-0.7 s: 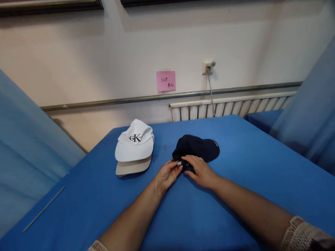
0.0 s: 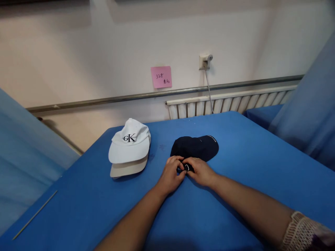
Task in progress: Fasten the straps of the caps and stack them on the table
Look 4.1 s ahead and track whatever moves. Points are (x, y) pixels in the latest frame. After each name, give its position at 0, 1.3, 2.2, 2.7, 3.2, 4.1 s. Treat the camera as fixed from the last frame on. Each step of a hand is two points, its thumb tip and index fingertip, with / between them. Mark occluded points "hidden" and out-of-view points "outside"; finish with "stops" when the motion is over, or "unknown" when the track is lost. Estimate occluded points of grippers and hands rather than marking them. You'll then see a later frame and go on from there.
dark navy baseball cap: (193, 149) (195, 149) (192, 150) (190, 155) (189, 137) (179, 145)
left hand: (185, 172)/(184, 170) (185, 168)/(184, 162) (166, 157)/(165, 159) (171, 159)/(172, 160) (156, 154)/(159, 150) (158, 154)/(159, 146)
right hand: (187, 171)/(183, 166) (192, 162)/(186, 154) (186, 180)/(181, 172) (212, 141)/(213, 141) unknown

